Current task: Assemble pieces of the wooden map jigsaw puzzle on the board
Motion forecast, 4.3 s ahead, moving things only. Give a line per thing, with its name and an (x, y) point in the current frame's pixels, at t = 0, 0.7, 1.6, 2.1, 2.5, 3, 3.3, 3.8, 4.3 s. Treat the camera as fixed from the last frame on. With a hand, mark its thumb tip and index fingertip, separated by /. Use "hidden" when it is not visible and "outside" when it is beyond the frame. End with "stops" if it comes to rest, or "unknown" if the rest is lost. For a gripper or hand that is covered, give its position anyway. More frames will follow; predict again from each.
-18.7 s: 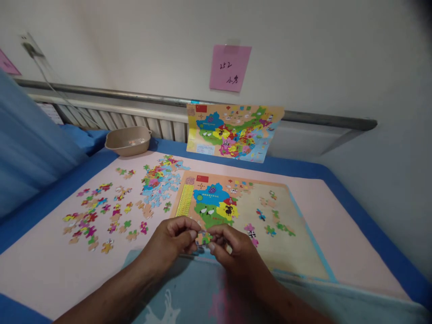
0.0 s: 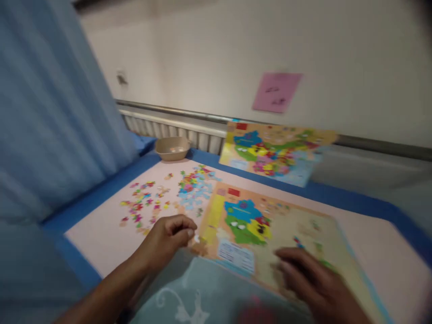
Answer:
white and tan puzzle piece: (195, 238) (258, 287) (261, 260) (259, 262) (260, 260) (259, 260) stops
left hand: (190, 236)/(193, 237) (258, 274)/(257, 279) (256, 262)/(256, 258) (253, 259)/(256, 260) (252, 259)/(255, 259) (251, 257)/(255, 259) (250, 257)/(253, 259) (250, 258)/(253, 258) (255, 259)/(249, 261)

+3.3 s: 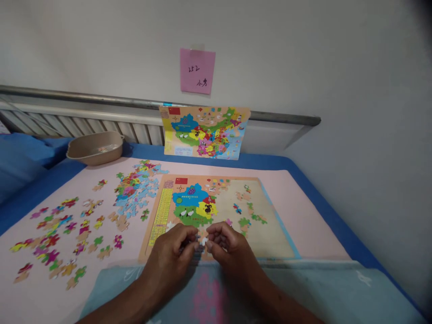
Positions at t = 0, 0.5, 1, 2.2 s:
right hand: (207, 243)/(205, 235) (207, 242)/(206, 235) (204, 248)/(205, 245) (196, 247)/(206, 240)

